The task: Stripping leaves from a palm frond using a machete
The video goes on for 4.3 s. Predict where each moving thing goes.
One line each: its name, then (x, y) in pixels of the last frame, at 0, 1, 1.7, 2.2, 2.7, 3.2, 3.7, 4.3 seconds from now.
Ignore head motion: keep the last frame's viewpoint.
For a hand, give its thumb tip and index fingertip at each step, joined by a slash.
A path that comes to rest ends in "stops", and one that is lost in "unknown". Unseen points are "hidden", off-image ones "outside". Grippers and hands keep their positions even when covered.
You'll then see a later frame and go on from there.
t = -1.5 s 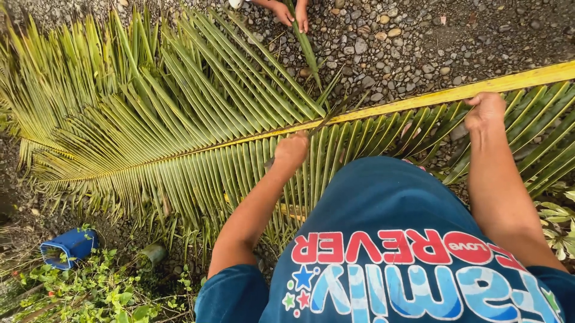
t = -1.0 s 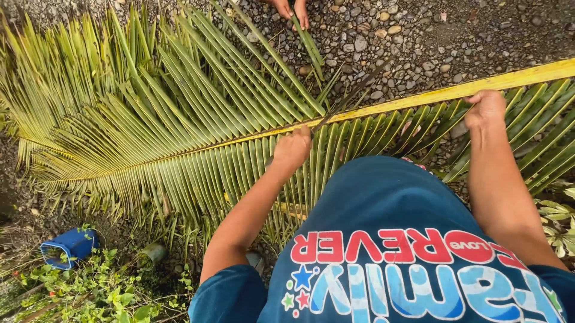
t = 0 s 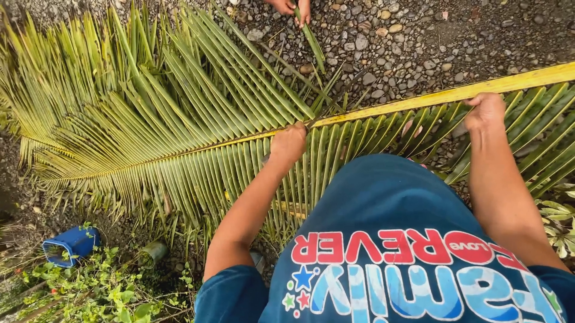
machete: (314, 120) (326, 121) (342, 114) (319, 127) (337, 113) (315, 124) (335, 108) (331, 111)
palm frond with yellow midrib: (274, 133) (288, 128) (291, 130) (290, 130) (290, 128) stops
left hand: (291, 137)/(296, 136) (298, 148)/(302, 146) (305, 149)/(307, 148) (304, 151)/(296, 146) (313, 143)/(307, 139) (301, 147)/(295, 148) (303, 139)/(305, 138) (303, 137)/(303, 136)
right hand: (472, 103)/(484, 96) (509, 89)/(522, 86) (505, 99)/(516, 89) (504, 91)/(520, 93) (505, 90)/(522, 92) (496, 90)/(507, 83) (498, 88)/(507, 81) (491, 88)/(502, 82)

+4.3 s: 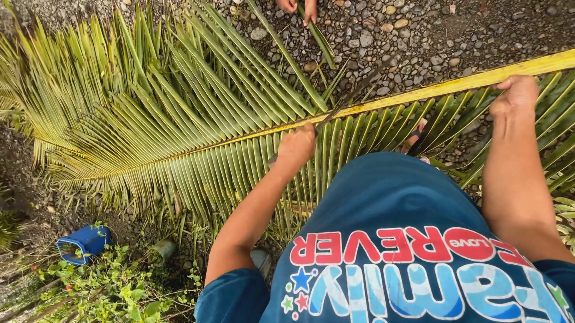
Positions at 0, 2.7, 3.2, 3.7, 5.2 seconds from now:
machete: (336, 110) (339, 111) (322, 120) (336, 109) (332, 111)
left hand: (309, 137)/(308, 136) (313, 146)/(309, 139) (304, 145)/(299, 147) (312, 136)/(308, 138) (303, 138)/(305, 136)

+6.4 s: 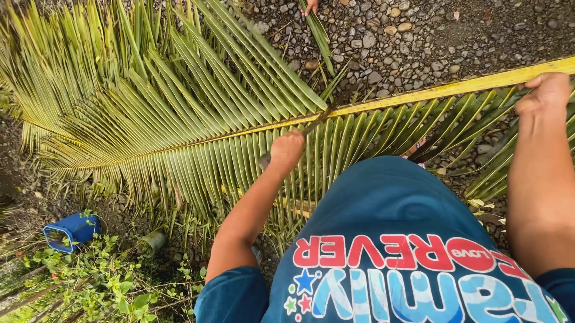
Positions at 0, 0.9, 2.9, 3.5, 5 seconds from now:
machete: (318, 120) (316, 123) (322, 123) (319, 126) (305, 130)
left hand: (285, 144)/(290, 137) (290, 142)/(295, 144) (298, 143)/(302, 143) (307, 144)/(301, 140) (284, 152)/(286, 148)
right hand: (533, 83)/(552, 84) (525, 92)/(542, 93) (556, 95)/(567, 79) (551, 79)/(545, 90) (545, 86)/(559, 91)

